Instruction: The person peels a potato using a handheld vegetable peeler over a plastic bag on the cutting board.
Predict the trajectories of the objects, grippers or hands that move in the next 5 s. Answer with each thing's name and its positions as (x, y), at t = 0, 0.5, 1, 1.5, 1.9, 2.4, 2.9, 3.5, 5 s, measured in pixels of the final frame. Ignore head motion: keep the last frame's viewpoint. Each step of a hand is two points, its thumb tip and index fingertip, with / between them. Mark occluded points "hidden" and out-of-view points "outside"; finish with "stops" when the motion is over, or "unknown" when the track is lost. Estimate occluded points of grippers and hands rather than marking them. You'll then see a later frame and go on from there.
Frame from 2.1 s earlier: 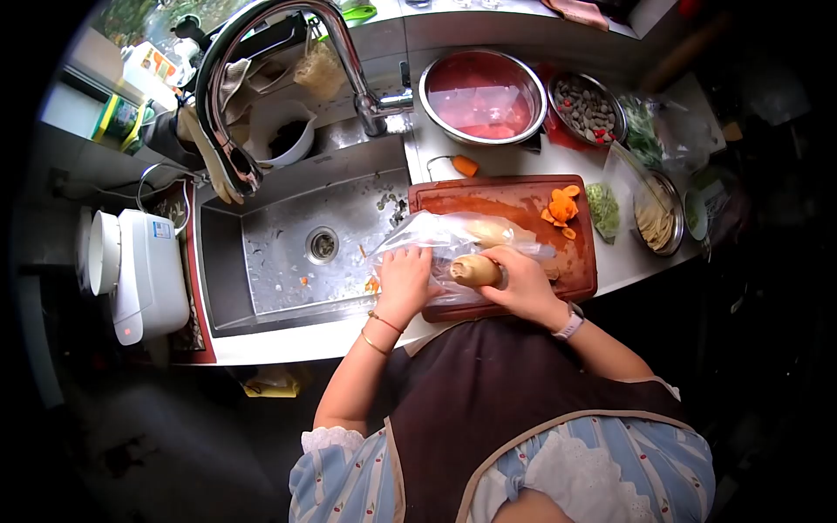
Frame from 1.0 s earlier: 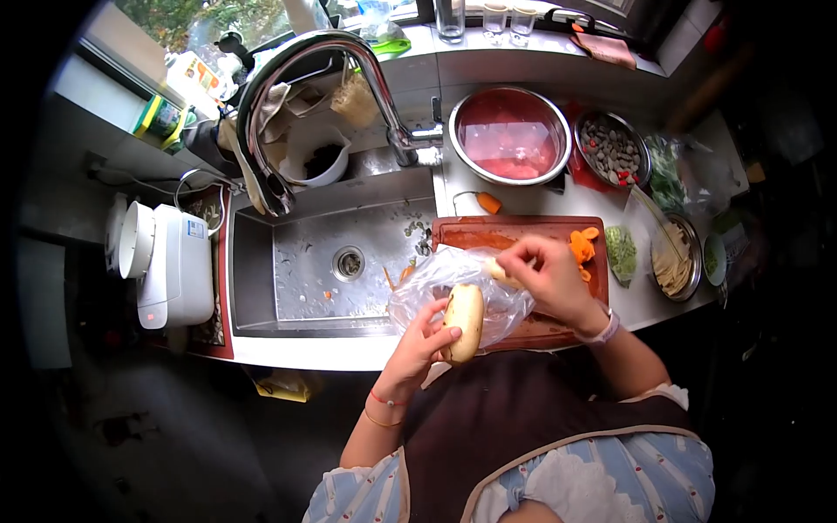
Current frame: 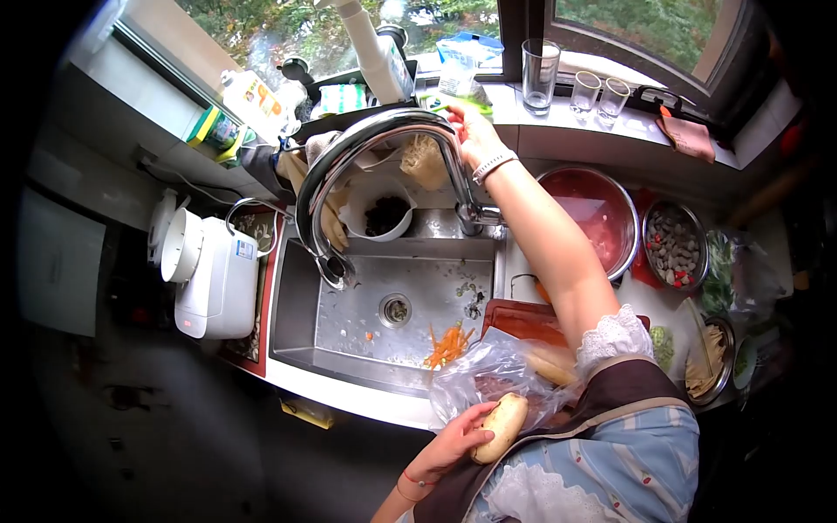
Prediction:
long yellow potato: (500, 428) (496, 420) (491, 422) (490, 432) (491, 429) (484, 440) (480, 437) (491, 444) (492, 435)
green vegetable peeler: (451, 106) (564, 362) (557, 358) (515, 450) (511, 439) (537, 380) (564, 416) (528, 435) (521, 439)
left hand: (494, 433)/(499, 406) (484, 409)/(510, 416) (484, 409)/(501, 408) (477, 417)/(505, 422) (478, 415)/(502, 418) (476, 425)/(499, 437) (469, 423)/(495, 430) (478, 428)/(505, 422) (479, 418)/(505, 415)
right hand: (445, 103)/(450, 111) (560, 373)/(550, 353) (555, 356)/(549, 347) (501, 459)/(496, 445) (500, 448)/(494, 437) (526, 384)/(523, 384) (547, 419)/(545, 413) (515, 441)/(511, 430) (510, 447)/(505, 435)

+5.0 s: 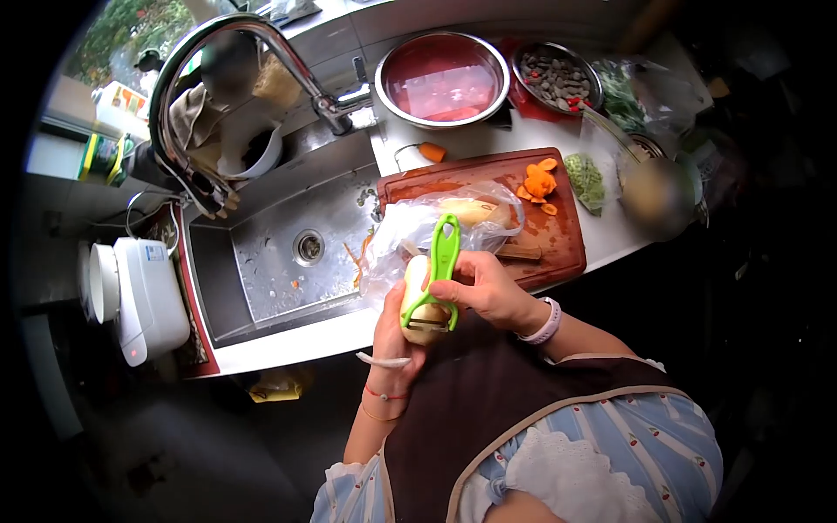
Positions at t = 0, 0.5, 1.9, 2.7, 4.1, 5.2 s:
long yellow potato: (420, 298) (439, 310) (409, 314) (411, 299) (427, 329) (414, 315)
green vegetable peeler: (438, 272) (474, 217) (490, 223) (428, 286) (454, 229) (448, 233)
left hand: (394, 282)/(425, 271) (415, 287)/(446, 288) (384, 297)/(421, 293) (387, 281)/(415, 272) (405, 305)/(431, 291) (390, 293)/(424, 286)
right hand: (433, 290)/(424, 282) (460, 227)/(460, 226) (484, 235)/(493, 244) (422, 307)/(412, 304) (446, 235)/(445, 241) (438, 259)/(436, 263)

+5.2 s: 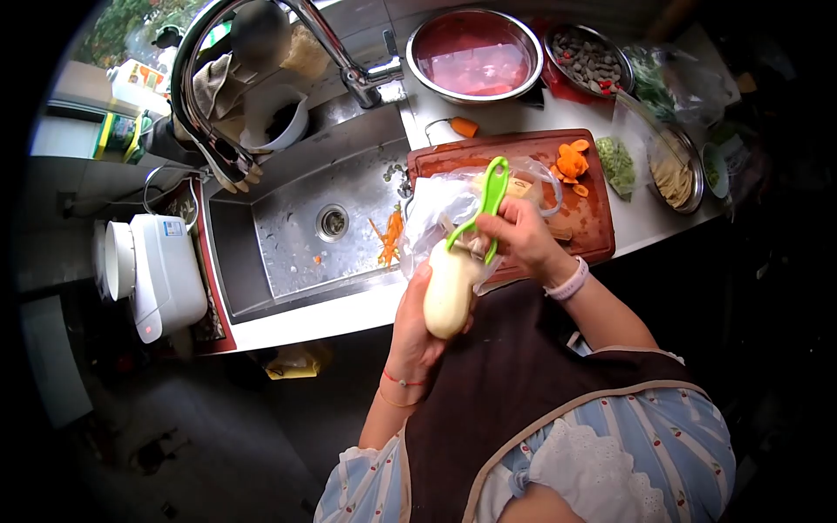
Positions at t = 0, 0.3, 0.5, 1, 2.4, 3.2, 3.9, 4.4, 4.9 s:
green vegetable peeler: (487, 205) (485, 217) (524, 219) (472, 256) (536, 197) (485, 200) (478, 261) (487, 198) (523, 219)
right hand: (476, 231)/(473, 236) (485, 234)/(492, 220) (502, 241)/(499, 234) (467, 276)/(455, 270) (510, 214)/(519, 206) (473, 220)/(470, 227) (471, 293)/(464, 285) (476, 207)/(472, 213) (499, 242)/(501, 236)

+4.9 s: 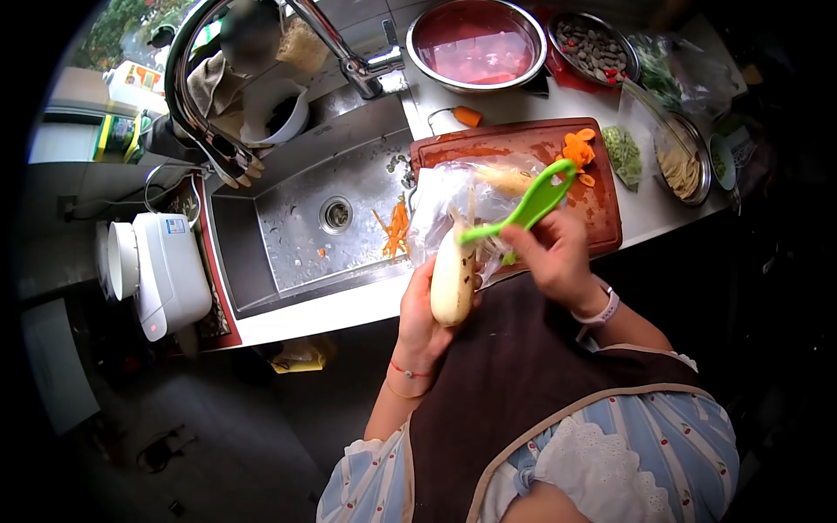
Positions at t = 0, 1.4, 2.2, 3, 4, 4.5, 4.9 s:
long yellow potato: (452, 276) (455, 323) (450, 281) (436, 278) (453, 284) (456, 269) (449, 280)
green vegetable peeler: (528, 211) (520, 204) (538, 202) (523, 196) (489, 212) (476, 248) (487, 208)
left hand: (432, 256)/(466, 247) (417, 278)/(494, 277) (431, 253)/(470, 256) (414, 253)/(451, 251) (428, 258)/(462, 259) (427, 246)/(461, 242) (424, 257)/(460, 256)
right hand: (504, 235)/(506, 228) (502, 227)/(512, 222) (529, 213)/(519, 211) (533, 181)/(512, 197) (490, 225)/(493, 216) (469, 278)/(462, 269) (492, 226)/(501, 220)

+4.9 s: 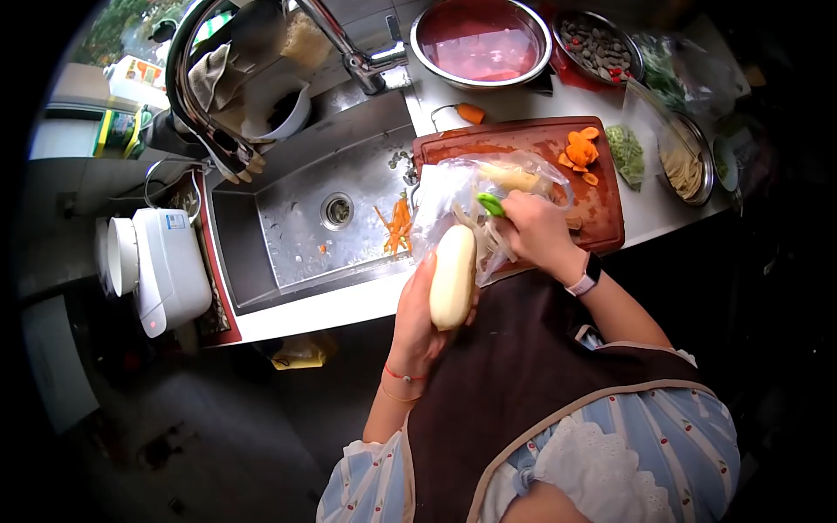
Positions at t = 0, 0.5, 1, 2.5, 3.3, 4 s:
long yellow potato: (452, 277) (457, 264) (455, 260) (465, 296) (448, 274) (449, 271)
green vegetable peeler: (490, 205) (493, 244) (504, 243) (509, 179) (526, 203) (470, 238)
left hand: (427, 255)/(464, 253) (426, 241)/(454, 230) (424, 241)/(470, 232) (436, 269)/(483, 265) (415, 252)/(466, 233) (421, 250)/(456, 239)
right hand: (496, 224)/(504, 217) (481, 272)/(477, 266) (490, 274)/(480, 269) (494, 198)/(495, 191) (517, 216)/(510, 223) (467, 269)/(460, 260)

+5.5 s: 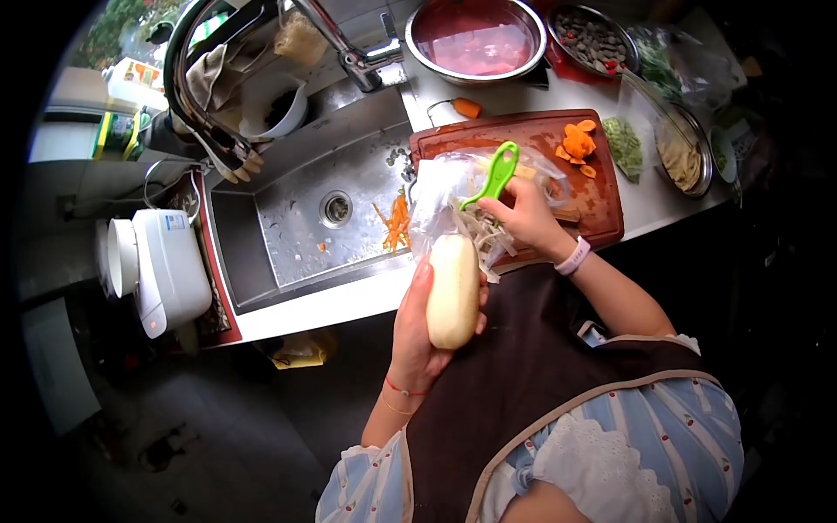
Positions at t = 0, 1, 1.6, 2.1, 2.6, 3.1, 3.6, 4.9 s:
long yellow potato: (452, 290) (450, 261) (459, 274) (448, 276) (457, 259) (457, 274) (458, 263) (459, 294)
green vegetable peeler: (494, 179) (477, 238) (517, 189) (501, 191) (481, 245) (492, 195) (489, 221) (490, 187)
left hand: (420, 261)/(460, 249) (422, 244)/(451, 231) (437, 249)/(462, 236) (425, 249)/(459, 237) (436, 235)/(456, 218) (432, 247)/(470, 239) (432, 241)/(467, 234) (432, 271)/(472, 241)
right hand: (481, 204)/(483, 195) (468, 262)/(459, 255) (499, 214)/(500, 213) (502, 203)/(508, 191) (473, 285)/(465, 268) (496, 211)/(506, 203) (478, 253)/(470, 239) (493, 209)/(502, 203)

